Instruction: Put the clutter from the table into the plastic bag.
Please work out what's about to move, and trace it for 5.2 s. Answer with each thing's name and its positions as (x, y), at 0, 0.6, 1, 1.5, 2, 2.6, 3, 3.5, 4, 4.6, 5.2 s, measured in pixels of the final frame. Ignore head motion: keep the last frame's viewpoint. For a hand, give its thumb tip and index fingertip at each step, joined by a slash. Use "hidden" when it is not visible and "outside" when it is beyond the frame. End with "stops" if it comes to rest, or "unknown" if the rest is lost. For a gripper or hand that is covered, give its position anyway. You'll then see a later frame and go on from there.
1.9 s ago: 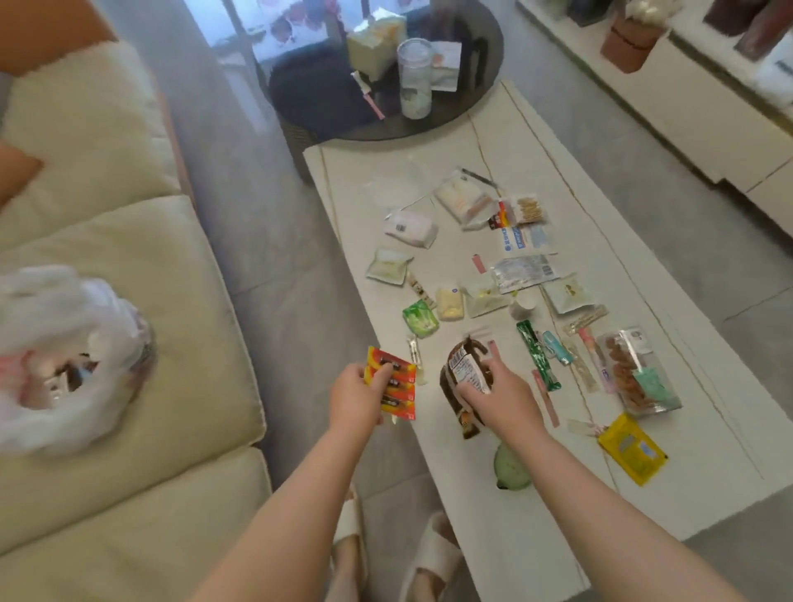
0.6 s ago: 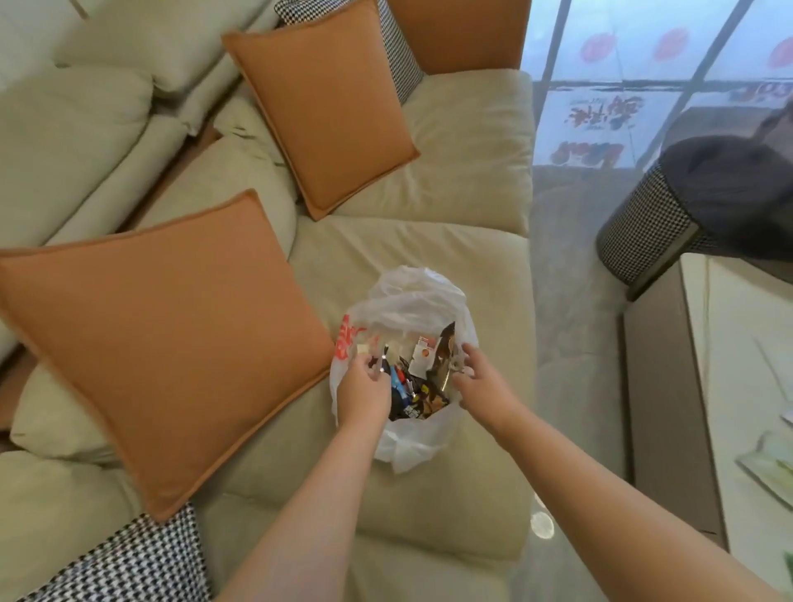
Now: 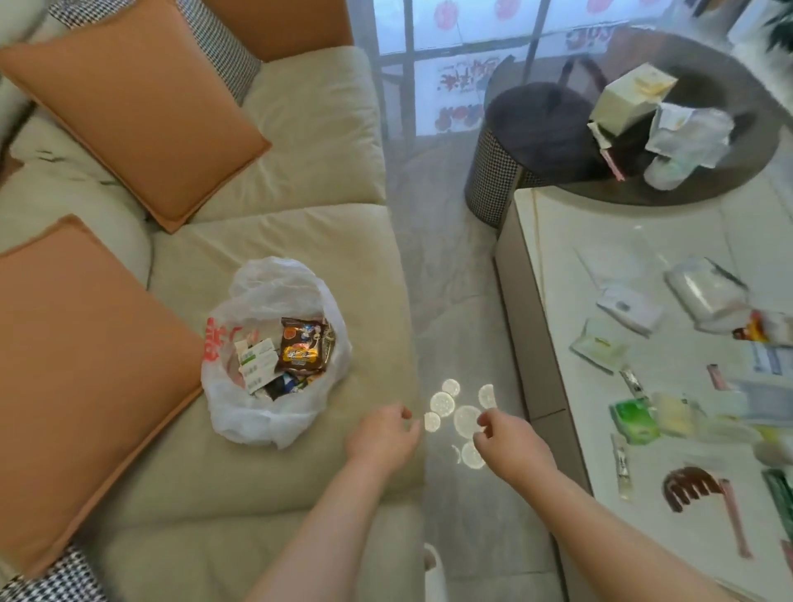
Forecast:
avocado-shaped pouch: outside outside outside outside outside (776, 593) outside outside (659, 503) (363, 389) (268, 385)
beige stick sachet: hidden (741, 596) (741, 596) (754, 601) (760, 588) (764, 540) (782, 545) (750, 515) (590, 454) (292, 389) hidden
pink stick sachet: (735, 518) (735, 518) (735, 518) (735, 518) (735, 518) (745, 541) (707, 522) (649, 493) (575, 456) (285, 388) (245, 361)
pink stick sachet: outside outside outside outside outside outside outside outside (636, 439) (361, 339) (307, 367)
left hand: (419, 416)/(409, 410) (703, 562)/(663, 545) outside/(726, 599) (730, 600)/(726, 582) (724, 564)/(728, 563) (744, 528)/(740, 513) (750, 528)/(755, 529) (743, 524)/(717, 526) (589, 484)/(583, 474) (288, 401)/(291, 400) (246, 370)/(238, 343)
right hand: (483, 426)/(478, 416) outside outside outside outside outside outside outside (697, 509)/(679, 482) (351, 376)/(349, 372) (294, 357)/(306, 349)

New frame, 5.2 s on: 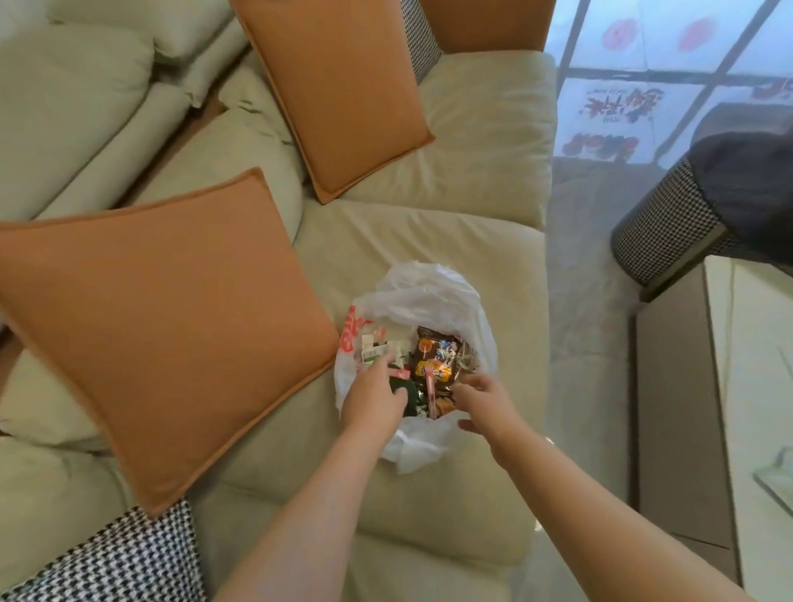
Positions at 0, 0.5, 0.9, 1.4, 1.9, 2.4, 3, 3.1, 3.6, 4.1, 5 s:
dark green stick sachet: outside outside outside outside outside outside outside outside outside outside (736, 538)
left hand: (399, 384)/(393, 350) (548, 477)/(536, 458) outside outside outside outside outside outside outside outside outside/(761, 590)
right hand: (454, 388)/(461, 379) (603, 511)/(596, 492) outside outside outside outside outside outside outside outside outside

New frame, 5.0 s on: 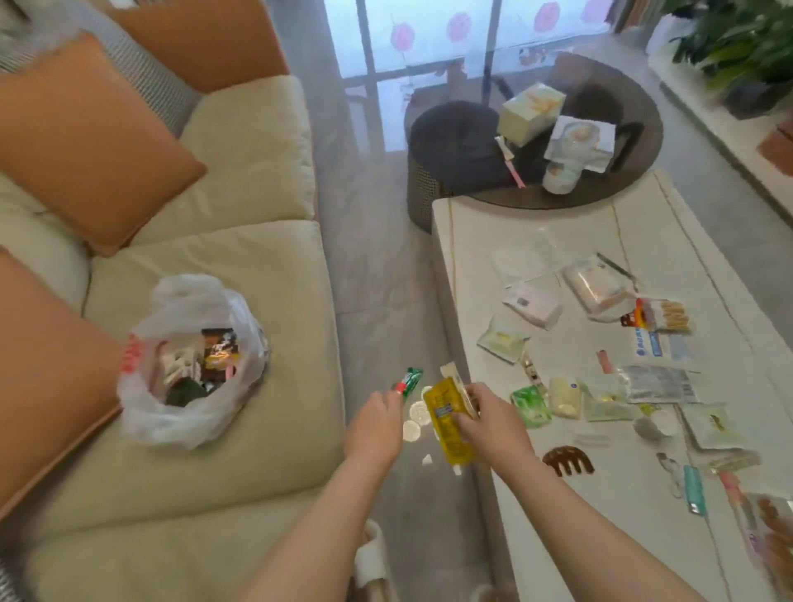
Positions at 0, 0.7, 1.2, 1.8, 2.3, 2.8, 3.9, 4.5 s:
yellow packet: (451, 421) (233, 369) (216, 360) stops
small clear sachet with red print: (399, 389) (157, 360) hidden hidden hidden hidden hidden hidden
dark green stick sachet: (408, 382) (182, 360) stops
beige stick sachet: (457, 387) (232, 334) (238, 351) (239, 342) stops
beige coffee stick with dark print: (516, 446) (516, 446) (516, 446) (516, 446) (516, 446) (515, 442) (539, 398) (524, 394)
brown wooden massage comb: (567, 460) (567, 460) (567, 460) (567, 460) (567, 460) (567, 460) (573, 447) (577, 447)
small clear plastic case: (592, 439) (592, 439) (592, 439) (592, 439) (592, 439) (592, 439) hidden (576, 441)
left hand: (392, 390)/(391, 404) (153, 358)/(153, 361) (175, 356)/(170, 351) (330, 388)/(330, 386) (492, 460)/(484, 458) (528, 452)/(512, 451) (536, 404)/(530, 393) (535, 409)/(514, 396)
right hand: (455, 413)/(457, 398) (204, 353)/(207, 353) (215, 344)/(228, 335) (360, 386)/(370, 379) (550, 475)/(558, 464) (581, 469)/(582, 451) (589, 443)/(582, 429) (591, 442)/(590, 434)

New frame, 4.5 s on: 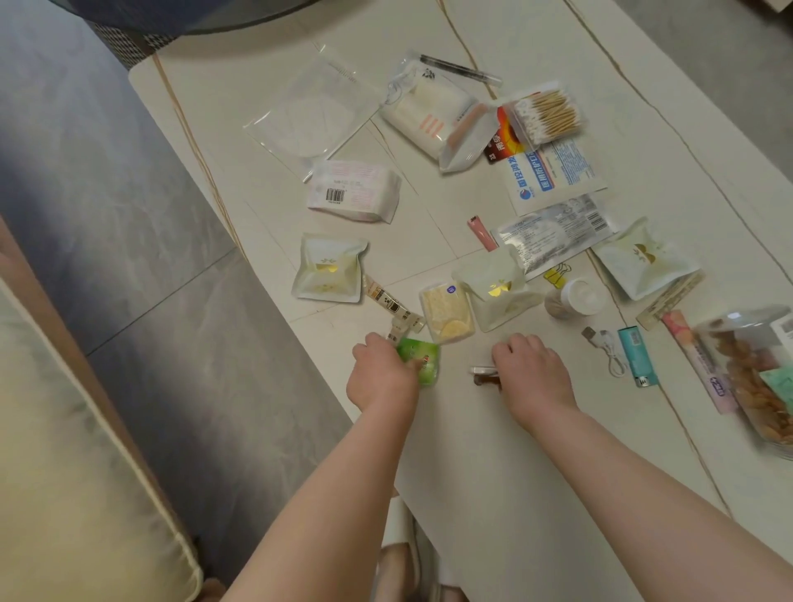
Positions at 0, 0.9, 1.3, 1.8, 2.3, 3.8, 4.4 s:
beige coffee stick with dark print: (401, 328) (206, 401) outside outside outside hidden hidden
green tissue pack: (418, 361) (260, 425) outside outside outside hidden hidden
brown wooden massage comb: (487, 377) (373, 412) (24, 511) outside outside stops
small clear plastic case: (483, 370) (113, 498) outside hidden hidden hidden hidden
beige coffee stick with dark print: (388, 302) (388, 302) (388, 302) (388, 302) (388, 302) (388, 302) (406, 315)
left hand: (414, 356)/(380, 348) (102, 460)/(209, 462) outside outside outside (355, 347)/(342, 335) (386, 299)/(394, 292)
right hand: (501, 365)/(497, 351) (286, 467)/(280, 421) outside outside outside (453, 363)/(473, 338) (434, 306)/(462, 282)

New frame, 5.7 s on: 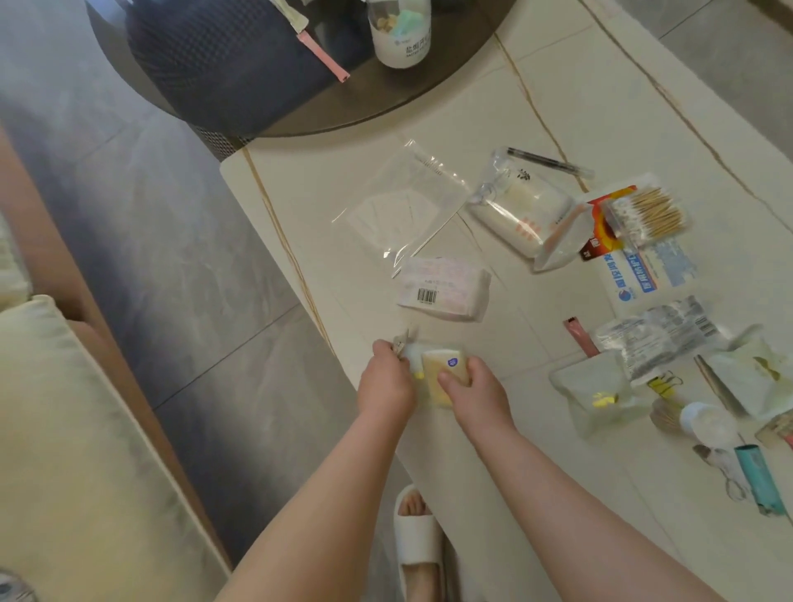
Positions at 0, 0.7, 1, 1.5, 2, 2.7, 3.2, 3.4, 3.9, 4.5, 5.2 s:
beige coffee stick with dark print: (404, 341) (298, 385) (37, 519) outside outside hidden hidden hidden hidden hidden hidden
pale yellow tissue pack: (445, 375) (387, 396) (166, 503) outside outside stops
pale green pouch with gold logo: (420, 366) (349, 406) (126, 531) outside outside outside stops
pale green pouch with gold logo: (598, 393) (598, 393) (598, 393) (598, 393) (598, 393) (598, 393) (598, 393) (598, 393) (601, 393) (581, 387) (486, 476)
small white bottle: (696, 422) (696, 422) (696, 422) (696, 422) (696, 422) (696, 422) (696, 422) (696, 422) (691, 421) (662, 416) (671, 497)
left hand: (395, 357)/(393, 356) (272, 396)/(310, 392) outside outside outside outside outside outside/(640, 574) (629, 436)/(606, 383) (604, 411)/(575, 384) outside/(495, 586)
right hand: (441, 372)/(444, 372) (364, 420)/(361, 388) outside/(48, 551) outside outside outside outside outside (732, 457)/(735, 407) (696, 436)/(688, 391) outside/(775, 569)

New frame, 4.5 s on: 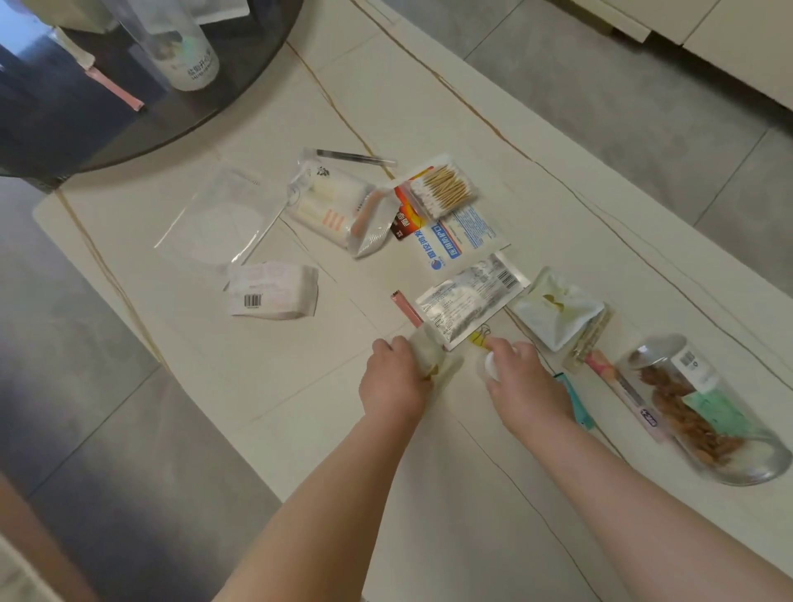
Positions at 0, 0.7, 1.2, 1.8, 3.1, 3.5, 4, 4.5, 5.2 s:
pale green pouch with gold logo: (429, 356) (246, 457) outside outside outside outside hidden hidden hidden
small white bottle: (494, 366) (406, 431) outside outside outside outside hidden hidden hidden
left hand: (425, 373)/(400, 353) (176, 560)/(153, 546) unknown
right hand: (498, 375)/(490, 337) (347, 586)/(358, 457) unknown

